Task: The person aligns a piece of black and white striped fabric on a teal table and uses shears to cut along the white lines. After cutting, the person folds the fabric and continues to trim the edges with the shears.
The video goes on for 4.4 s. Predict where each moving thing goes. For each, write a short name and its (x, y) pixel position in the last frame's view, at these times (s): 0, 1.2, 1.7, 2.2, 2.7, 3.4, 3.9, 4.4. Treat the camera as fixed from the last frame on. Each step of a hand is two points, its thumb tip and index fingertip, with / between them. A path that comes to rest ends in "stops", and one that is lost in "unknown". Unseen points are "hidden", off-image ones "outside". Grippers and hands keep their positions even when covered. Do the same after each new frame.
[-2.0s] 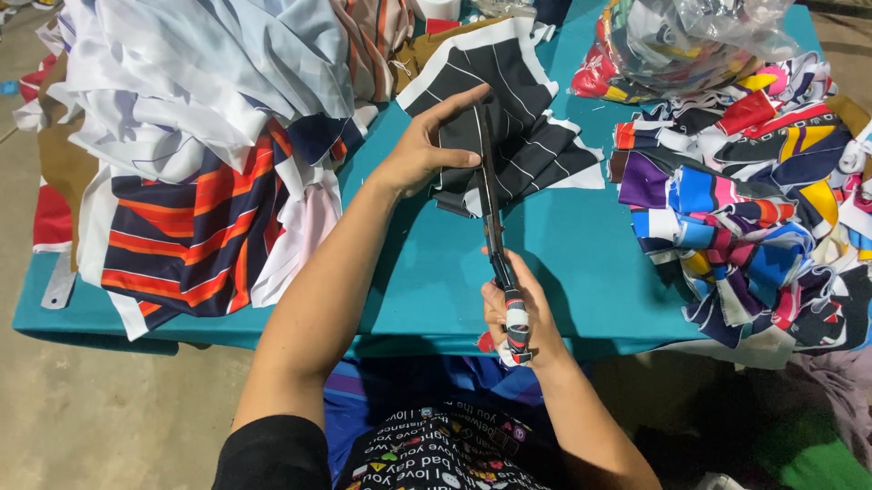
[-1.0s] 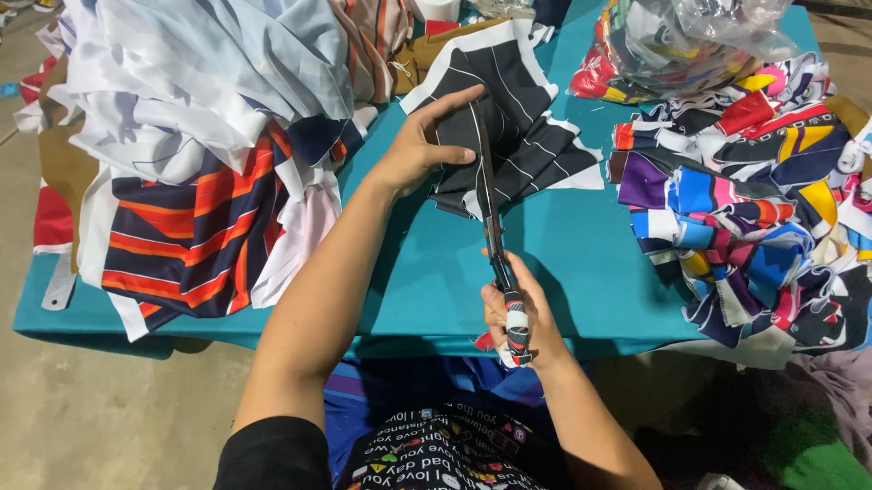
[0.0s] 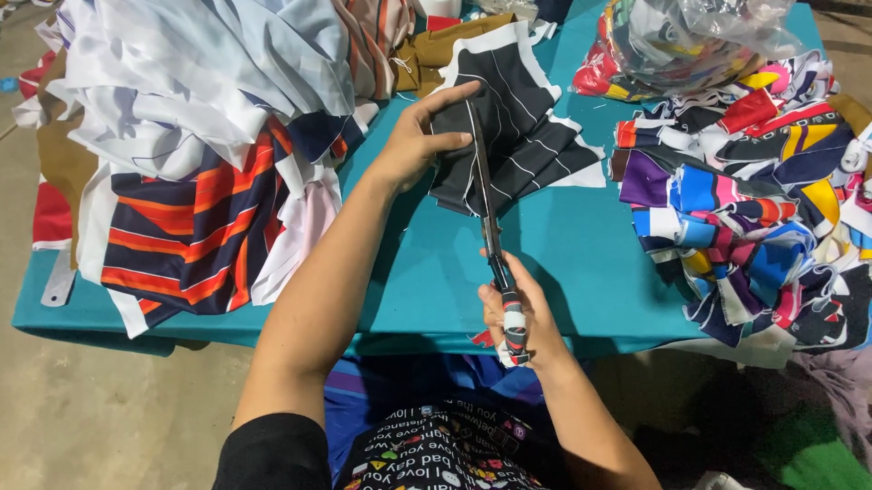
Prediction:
left hand: (470, 141)/(477, 87) (478, 155)/(483, 85) (478, 148)/(486, 87) (472, 145)/(480, 92) (476, 156)/(484, 89) (479, 162)/(485, 89) (476, 145)/(472, 71) (468, 136)/(475, 88)

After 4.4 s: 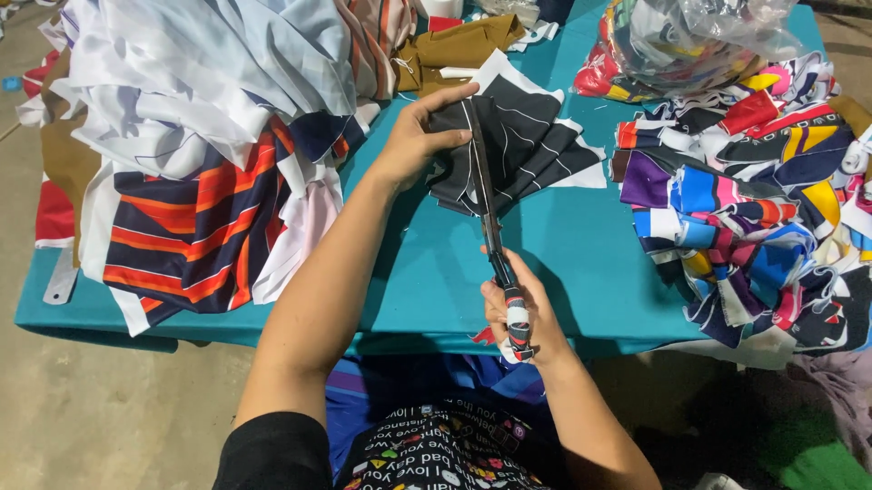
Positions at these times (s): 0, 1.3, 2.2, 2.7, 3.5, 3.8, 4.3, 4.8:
large shears with cloth-wrapped handles: (493, 238) (496, 235) (495, 236) (497, 229) (496, 225) (492, 229) (492, 216) (485, 205)
left hand: (470, 136)/(476, 88) (480, 160)/(477, 80) (473, 133)/(474, 84) (482, 144)/(476, 81) (485, 140)/(476, 78) (472, 106)/(478, 117) (467, 106)/(478, 112) (468, 108)/(478, 109)
right hand: (482, 286)/(479, 250) (479, 280)/(479, 244) (478, 281)/(477, 245) (482, 273)/(481, 238) (478, 269)/(480, 234) (474, 273)/(478, 241) (477, 261)/(477, 228) (463, 245)/(471, 212)

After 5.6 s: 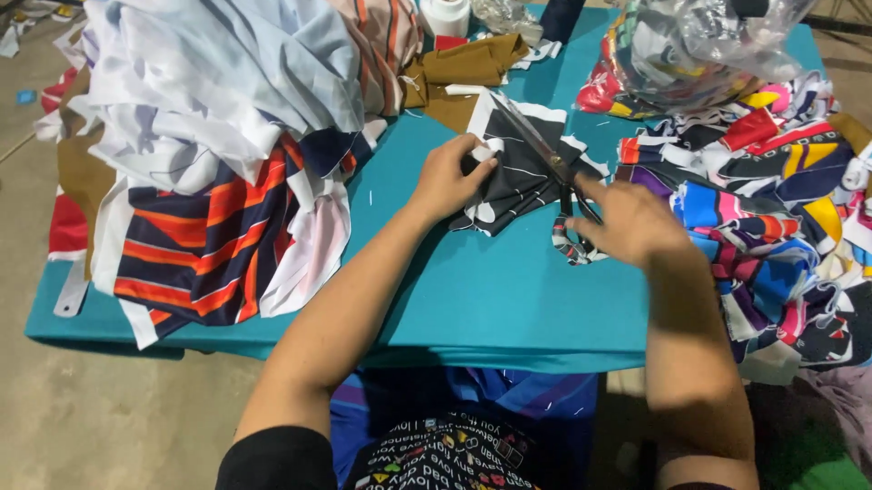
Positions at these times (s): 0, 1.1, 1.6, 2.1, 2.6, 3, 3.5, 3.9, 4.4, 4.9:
black fabric with white stripes: (525, 166) (576, 162) stops
black fabric strip with white edges: hidden (490, 188) (502, 194) (442, 200) (440, 200) (446, 201) (445, 206) (450, 200) (453, 205) (472, 212)
left hand: (494, 162)/(481, 157) (456, 170)/(466, 158) (493, 175)/(503, 160) (538, 214)/(529, 175) (535, 217)/(530, 160) (543, 219)/(531, 166) (520, 213)/(503, 189) (531, 200)/(520, 177) (525, 208)/(523, 205) (524, 260)/(519, 255)
right hand: (575, 221)/(581, 180) (520, 162)/(515, 134) (532, 164)/(517, 148) (479, 181)/(487, 135) (476, 169)/(557, 88) (464, 174)/(471, 153) (464, 105)/(471, 146) (442, 135)/(462, 157) (462, 111)/(470, 146) (467, 116)/(476, 147)

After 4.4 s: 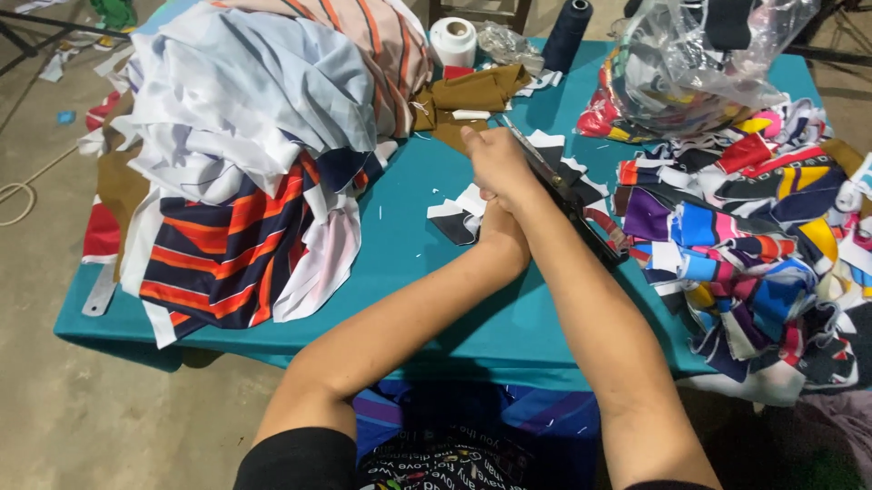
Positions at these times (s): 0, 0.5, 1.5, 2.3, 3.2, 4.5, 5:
black fabric strip with white edges: (459, 220) (477, 228) (521, 213) (480, 249) (475, 232) (475, 163) (484, 193)
left hand: (528, 224)/(525, 222) (526, 274)/(521, 269) (490, 125)/(492, 144) (482, 178)/(472, 182) (478, 190)/(466, 196) (470, 134)/(461, 156) (462, 193)/(475, 154)
right hand: (468, 133)/(475, 165) (472, 137)/(480, 166) (474, 232)/(482, 203) (537, 159)/(530, 173) (533, 162)/(521, 175) (480, 180)/(470, 176) (489, 197)/(475, 176)

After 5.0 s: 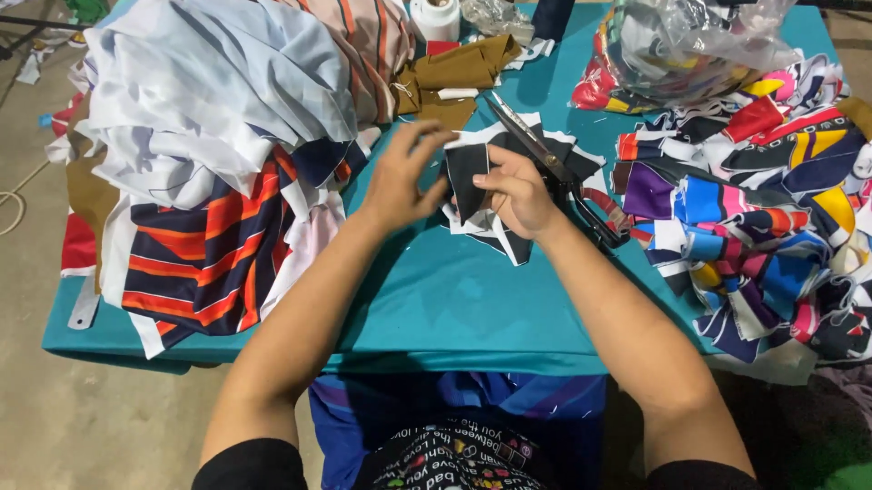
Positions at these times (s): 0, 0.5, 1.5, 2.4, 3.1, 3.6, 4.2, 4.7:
black fabric strip with white edges: (467, 177) (439, 177) (432, 156) (434, 171) (431, 171) (430, 169) (435, 154) (508, 135)
left hand: (445, 178)/(455, 136) (412, 140)/(412, 144) (389, 138)/(398, 121) (430, 161)/(434, 157) (426, 159)/(437, 153) (418, 156)/(428, 147) (391, 136)/(396, 111) (474, 181)/(492, 148)
right hand: (474, 181)/(457, 159) (466, 213)/(456, 217) (479, 174)/(462, 190) (455, 191)/(446, 169) (440, 192)/(441, 156) (440, 192)/(454, 182) (506, 161)/(498, 178) (573, 103)/(560, 105)

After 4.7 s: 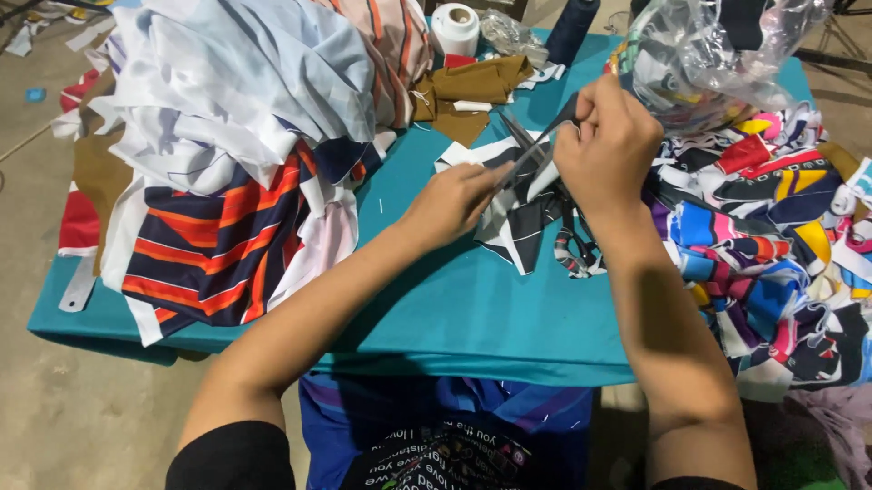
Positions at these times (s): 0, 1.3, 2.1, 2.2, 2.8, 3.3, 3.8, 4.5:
black fabric strip with white edges: (534, 150) (445, 131) (451, 204) (449, 207) (460, 205) (466, 199) (470, 180) (462, 194)
left hand: (493, 191)/(514, 161) (372, 65)/(394, 71) (413, 199)/(414, 191) (408, 199)/(410, 194) (471, 205)/(480, 183) (469, 197)/(465, 201) (467, 175)/(466, 177) (473, 180)/(475, 177)
right hand: (597, 125)/(587, 126) (505, 192)/(495, 197) (484, 210)/(474, 205) (483, 213)/(475, 207) (486, 207)/(479, 198) (489, 192)/(489, 174) (501, 164)/(503, 155) (489, 177)/(481, 173)

